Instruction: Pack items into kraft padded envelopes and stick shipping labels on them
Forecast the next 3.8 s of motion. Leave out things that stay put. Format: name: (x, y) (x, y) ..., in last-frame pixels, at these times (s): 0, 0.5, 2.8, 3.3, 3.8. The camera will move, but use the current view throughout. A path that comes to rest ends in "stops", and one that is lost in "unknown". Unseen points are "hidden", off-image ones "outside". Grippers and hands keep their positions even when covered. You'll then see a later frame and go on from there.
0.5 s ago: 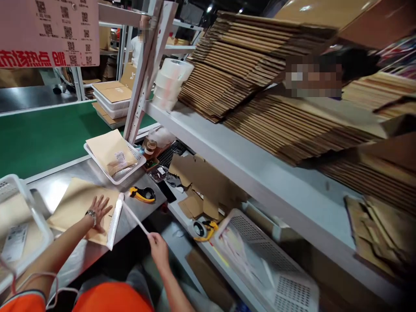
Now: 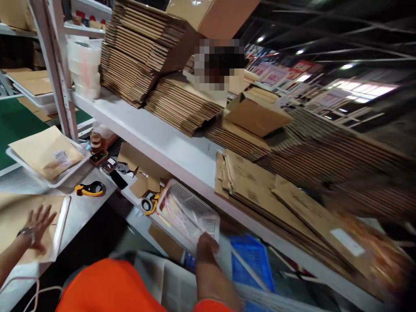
kraft padded envelope: (29, 225) (25, 226) (15, 228) stops
white shipping label: hidden hidden hidden outside (40, 219)

